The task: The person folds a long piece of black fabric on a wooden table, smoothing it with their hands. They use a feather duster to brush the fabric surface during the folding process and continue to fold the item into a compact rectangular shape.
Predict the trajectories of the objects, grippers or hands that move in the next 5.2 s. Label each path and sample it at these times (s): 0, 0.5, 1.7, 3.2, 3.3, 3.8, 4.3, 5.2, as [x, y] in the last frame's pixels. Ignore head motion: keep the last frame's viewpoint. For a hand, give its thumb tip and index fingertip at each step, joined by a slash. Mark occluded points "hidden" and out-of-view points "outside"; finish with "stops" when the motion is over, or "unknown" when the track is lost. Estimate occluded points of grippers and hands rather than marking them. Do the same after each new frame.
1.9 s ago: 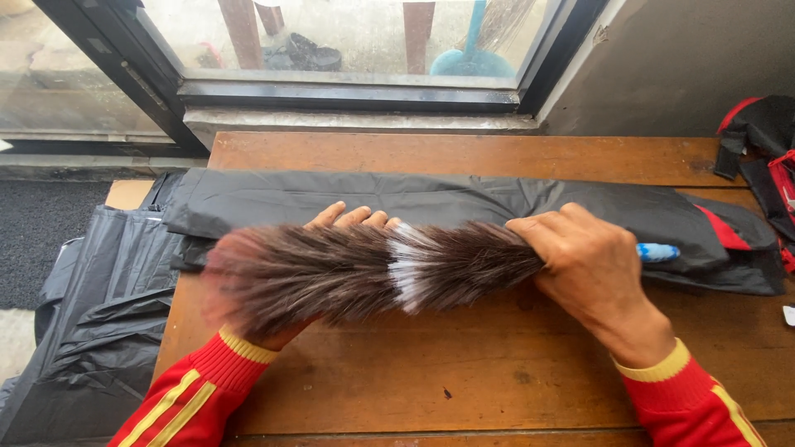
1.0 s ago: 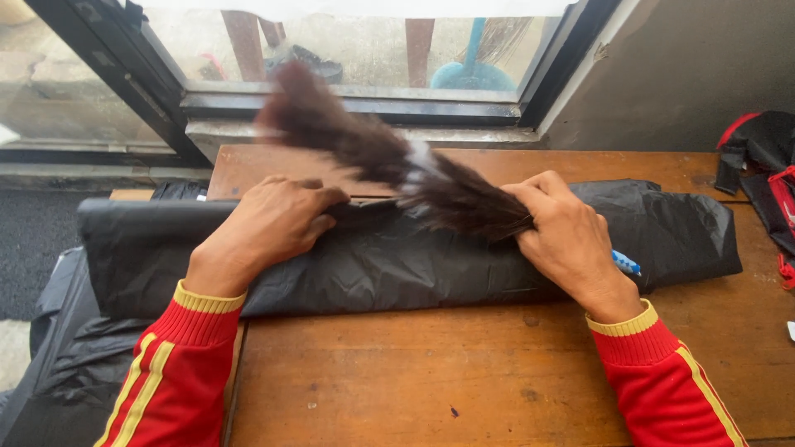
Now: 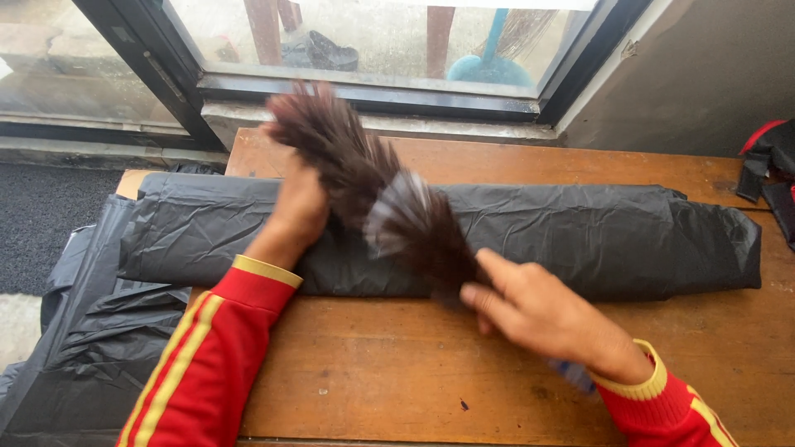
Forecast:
long folded black fabric: [450, 233] [437, 241] [418, 236] [432, 233] [424, 232] [421, 235] [460, 233] [533, 231]
feather duster with blue handle: [425, 236] [349, 396] [373, 381] stops
left hand: [322, 126]/[337, 123] [396, 206]/[396, 167] [500, 259]/[491, 188] [499, 269]/[497, 191] [494, 266]/[494, 193] [513, 269]/[495, 190] [480, 251]/[463, 177] [426, 209]/[399, 150]
right hand: [465, 297]/[477, 300] outside/[436, 421] [472, 243]/[489, 194] [481, 261]/[502, 190] [477, 262]/[496, 194] [534, 215]/[560, 168] [628, 212]/[661, 189] [520, 243]/[538, 192]

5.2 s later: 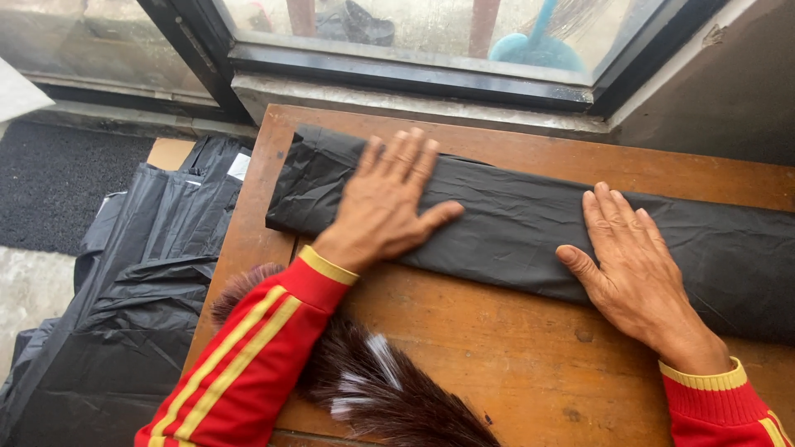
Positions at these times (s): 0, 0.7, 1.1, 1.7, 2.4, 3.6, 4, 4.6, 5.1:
long folded black fabric: [578, 240] [575, 240] [550, 249] [517, 246] [529, 248] stops
feather duster with blue handle: [385, 391] [385, 391] [385, 391] [393, 388] [482, 239] [492, 245] [494, 243] [489, 240] [473, 239]
left hand: [461, 208]/[436, 140] [479, 223]/[471, 151] [471, 272]/[467, 199] [441, 263]/[439, 197] [488, 324]/[510, 246] [488, 296]/[501, 239] [489, 294]/[502, 238] [490, 291]/[503, 232] [463, 269]/[471, 252]
right hand: [562, 252]/[588, 196] [555, 255]/[585, 195] [535, 265]/[565, 202] [466, 440]/[477, 405] [499, 307]/[500, 257] unknown

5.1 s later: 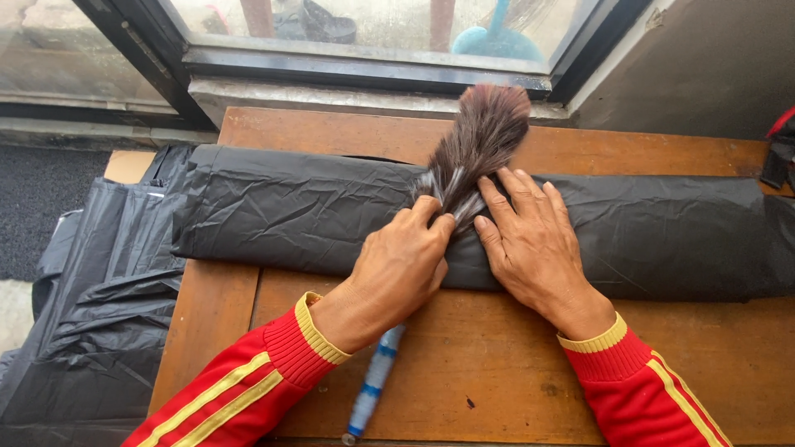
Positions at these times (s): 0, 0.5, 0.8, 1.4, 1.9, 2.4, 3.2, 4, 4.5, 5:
feather duster with blue handle: [441, 223] [377, 208] [382, 208] [240, 214] [323, 221] [226, 226] [210, 240] [257, 247] [429, 251] [481, 233]
left hand: [433, 254]/[439, 237] [410, 273]/[396, 200] [406, 329]/[399, 256] [233, 320]/[232, 263] [297, 349]/[297, 285] [246, 347]/[228, 288] [231, 364]/[212, 302] [247, 381]/[227, 319] [404, 272]/[407, 260] [397, 181]/[392, 143]
right hand: [478, 222]/[481, 180] [452, 205]/[455, 159] [432, 204]/[436, 168] [427, 204]/[429, 161] [427, 204]/[431, 166] [426, 205]/[427, 163] [427, 205]/[429, 164] [427, 204]/[429, 163] [426, 216]/[427, 191] [476, 219]/[474, 174]

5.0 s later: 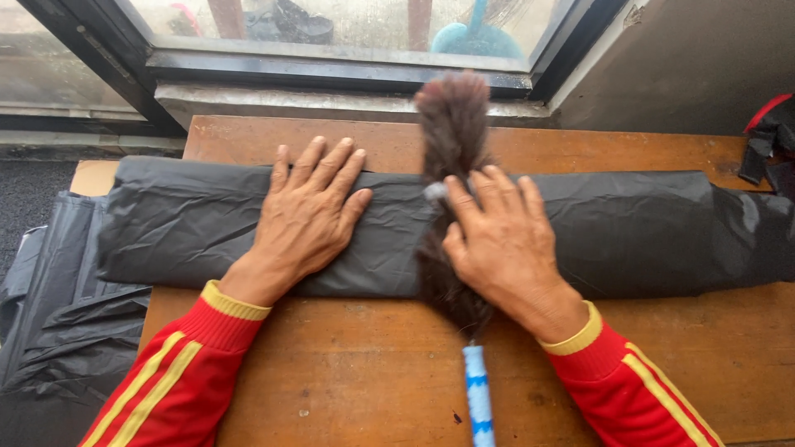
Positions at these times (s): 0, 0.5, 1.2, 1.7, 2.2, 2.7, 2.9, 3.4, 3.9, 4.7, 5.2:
feather duster with blue handle: [457, 242] [435, 252] [524, 236] [668, 244] [518, 272] [571, 276] [662, 250] [631, 234] [476, 240] [446, 252] [478, 232]
left hand: [369, 192]/[363, 153] [426, 226]/[417, 170] [471, 233]/[470, 179] [495, 238]/[489, 177] [481, 235]/[485, 202] [494, 232]/[479, 188] [495, 232]/[485, 174] [434, 222]/[440, 177] [386, 192]/[388, 180] [379, 181]/[377, 177] [399, 184]/[384, 180]
right hand: [452, 228]/[448, 182] [431, 241]/[428, 192] [479, 353]/[500, 271] [686, 356]/[688, 294] [594, 386]/[571, 320] [673, 392]/[648, 323] [709, 363]/[694, 301] [697, 349]/[687, 291] [534, 361]/[509, 298] [504, 360]/[499, 281] [526, 349]/[517, 279]

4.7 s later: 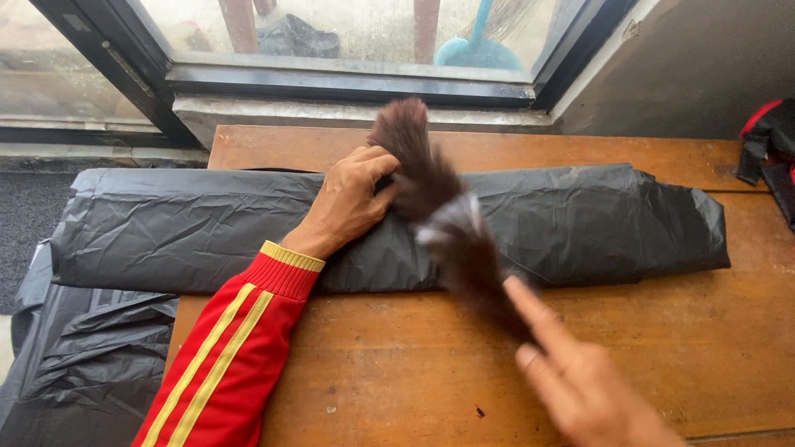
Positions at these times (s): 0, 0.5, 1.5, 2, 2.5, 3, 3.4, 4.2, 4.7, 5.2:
long folded black fabric: [395, 232] [395, 232] [395, 232] [395, 232] [395, 232] [395, 232] [395, 232] [395, 232] [408, 237] [481, 230]
feather duster with blue handle: [466, 251] [496, 232] [664, 252] [631, 237] [652, 223] [729, 204] [770, 218] [549, 241] [543, 229] [536, 253]
left hand: [400, 184]/[398, 181] [420, 187]/[405, 183] [607, 254]/[608, 193] [607, 253]/[593, 206] [607, 253]/[614, 194] [609, 254]/[616, 195] [610, 253]/[617, 192] [452, 249]/[451, 198] [483, 249]/[483, 193] [442, 139]/[445, 102]
right hand: [525, 354]/[516, 278] [546, 343]/[534, 276] [700, 354]/[683, 292] [684, 337]/[660, 272] [694, 318]/[684, 253] [732, 303]/[736, 242] [755, 303]/[756, 246] [602, 335]/[581, 277] [589, 346]/[573, 277] [557, 367]/[560, 296]

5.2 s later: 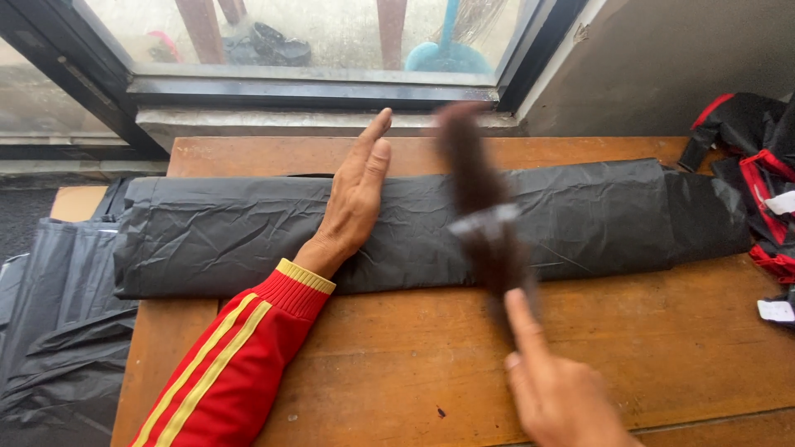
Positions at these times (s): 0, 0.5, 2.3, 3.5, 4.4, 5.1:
long folded black fabric: [435, 232] [429, 236] [429, 236] [412, 236] [409, 248] [430, 267]
feather duster with blue handle: [494, 252] [430, 281] hidden [694, 364] [669, 365] [669, 365]
left hand: [384, 146]/[391, 109] [371, 155]/[379, 112] [477, 315]/[442, 271] [378, 253]/[384, 162] [355, 274]/[359, 192] [354, 279]/[368, 213]
right hand: [517, 362]/[519, 293] [481, 385]/[470, 313] unknown

